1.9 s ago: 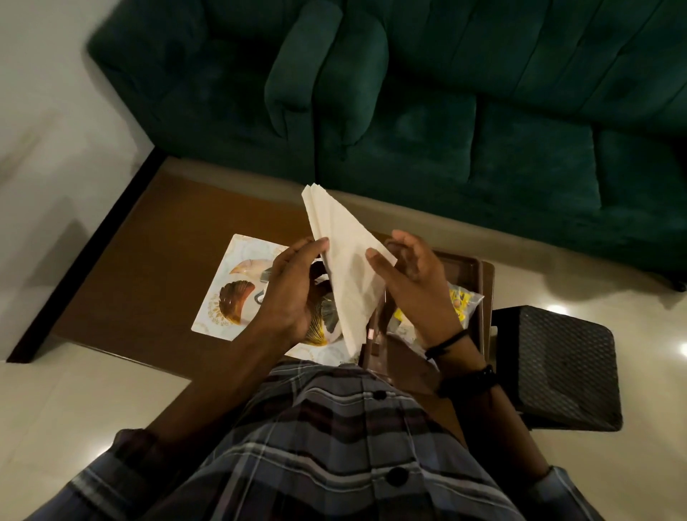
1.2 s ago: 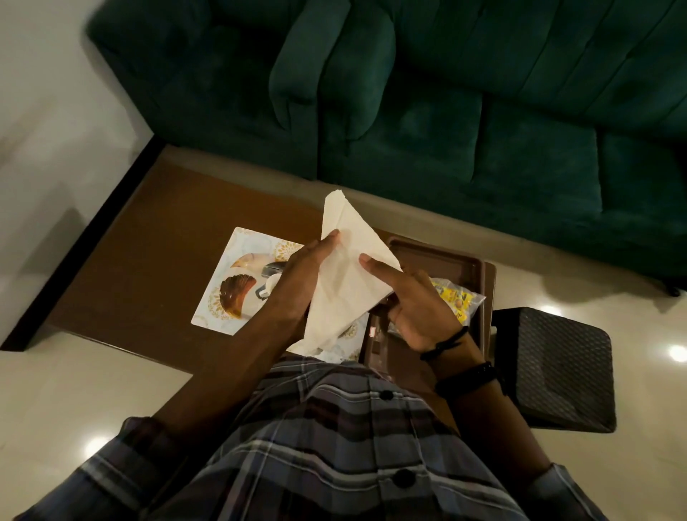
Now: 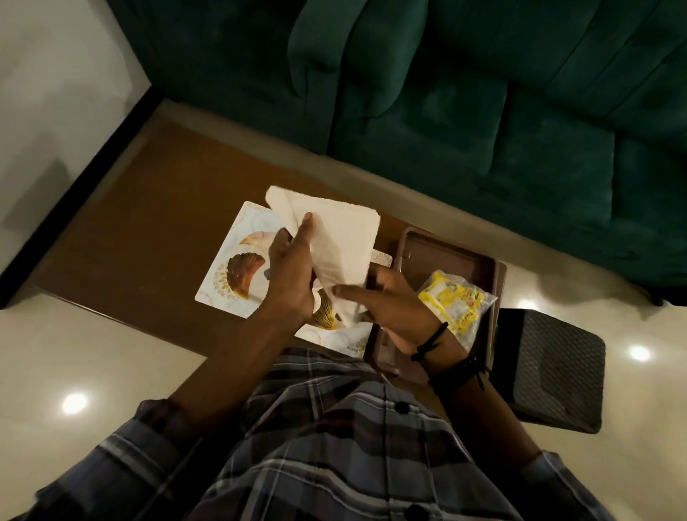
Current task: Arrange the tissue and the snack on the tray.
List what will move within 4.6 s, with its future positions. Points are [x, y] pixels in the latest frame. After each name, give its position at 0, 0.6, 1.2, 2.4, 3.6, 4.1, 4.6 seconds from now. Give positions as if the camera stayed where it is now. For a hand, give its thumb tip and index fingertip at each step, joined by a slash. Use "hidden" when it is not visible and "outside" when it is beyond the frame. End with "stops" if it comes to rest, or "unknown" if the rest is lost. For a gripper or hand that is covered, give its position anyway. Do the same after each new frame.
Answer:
folded white tissues: [338, 242] [306, 242] [317, 229] [300, 241] [313, 250] stops
clear zip bag with blue seal: [455, 306] [455, 306] [455, 306] [455, 306] [444, 313] [446, 305] [460, 270]
left hand: [307, 217]/[304, 224] [272, 231]/[265, 237] [301, 238]/[298, 214] [276, 252]/[280, 243] [372, 300]/[379, 279] [425, 328]/[419, 303] [482, 283]/[479, 275]
right hand: [339, 286]/[335, 270] [320, 270]/[323, 260] [335, 260]/[339, 251] [323, 263]/[321, 249] [443, 329]/[474, 340] [468, 298]/[466, 298] [527, 272]/[497, 281]

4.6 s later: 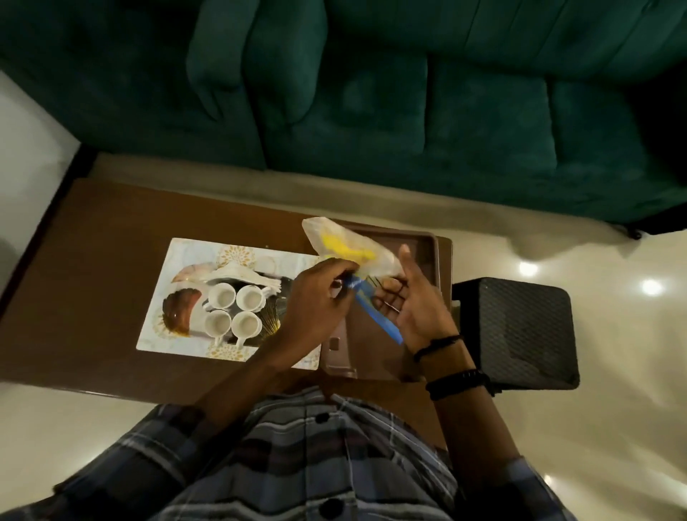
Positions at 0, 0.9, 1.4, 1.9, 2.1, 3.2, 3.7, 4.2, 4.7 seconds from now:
clear zip bag with blue seal: [354, 263] [371, 273] [395, 315] [349, 293] [361, 301] [286, 282] [293, 283] [281, 243] [279, 241]
yellow Zoff snack packet: [357, 300] [357, 319] [342, 320] [324, 322] [324, 334] [376, 280] [321, 328] stops
yellow Zoff snack packet: [383, 289] [378, 298] [369, 285] [359, 267] [352, 276] [401, 283] [354, 365] stops
left hand: [356, 274]/[354, 267] [317, 219]/[323, 230] [389, 256]/[390, 247] [303, 214]/[268, 202] [303, 228]/[297, 255] [227, 270]/[222, 257] [222, 265]/[227, 248] [213, 232]/[219, 220] [186, 241]/[197, 235]
right hand: [400, 253]/[380, 267] [434, 266]/[446, 249] unknown

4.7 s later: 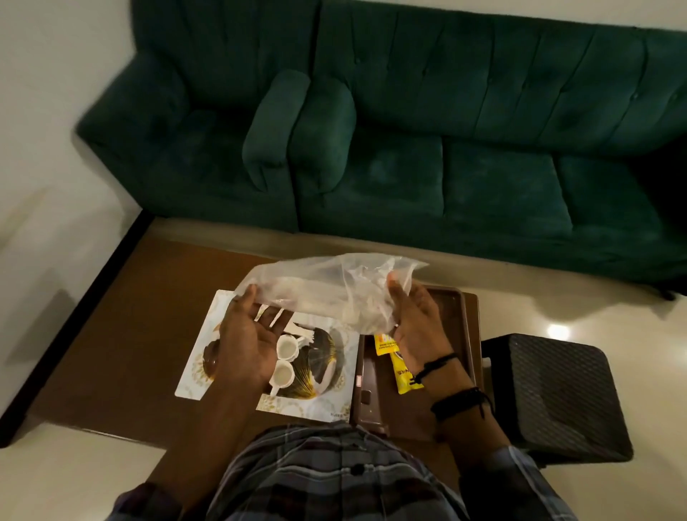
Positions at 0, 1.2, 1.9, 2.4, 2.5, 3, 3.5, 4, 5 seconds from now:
clear zip bag with blue seal: [331, 288] [352, 314] [349, 323] [354, 312] [353, 311] [346, 320] [386, 349] [436, 417] outside
left hand: [257, 286]/[265, 282] [297, 310]/[304, 288] [293, 292]/[263, 249] [304, 305]/[298, 269] [336, 330]/[330, 274] [335, 306]/[349, 307] [371, 331]/[386, 329] [442, 417]/[433, 377] [473, 484]/[462, 454]
right hand: [387, 280]/[378, 274] [420, 306]/[409, 291] [405, 324]/[415, 276] [396, 317]/[406, 319] [394, 321]/[394, 319] [371, 340]/[367, 315] [414, 370]/[432, 350] [498, 437]/[510, 433] outside

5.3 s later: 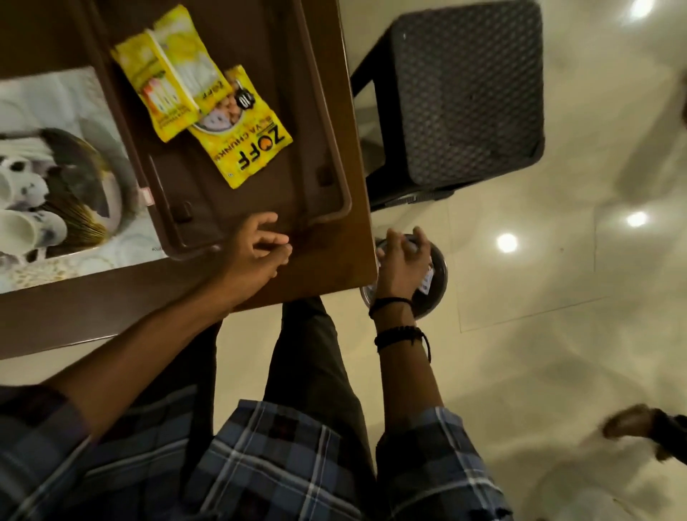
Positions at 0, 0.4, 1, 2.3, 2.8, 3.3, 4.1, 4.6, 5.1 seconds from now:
yellow Zoff snack packet: [172, 73] [172, 73] [138, 69] outside outside outside outside outside hidden
yellow Zoff snack packet: [238, 127] [238, 127] [243, 130] [105, 184] [112, 186] [82, 191] [90, 192] stops
brown plastic tray: [220, 102] [220, 102] [220, 102] [220, 102] [220, 102] [220, 102] [224, 108] [240, 107] [440, 59]
left hand: [284, 242]/[273, 215] [210, 164]/[218, 170] [110, 81]/[106, 87] outside outside outside [168, 226]/[152, 212] [178, 235]/[159, 210] [358, 158]/[347, 136]
right hand: [384, 231]/[406, 224] [256, 175]/[269, 175] [245, 150]/[244, 149] [74, 206]/[102, 153] [83, 217]/[107, 157] [46, 224]/[69, 155] [320, 184]/[338, 148] [355, 173]/[354, 158] [515, 156]/[514, 142]

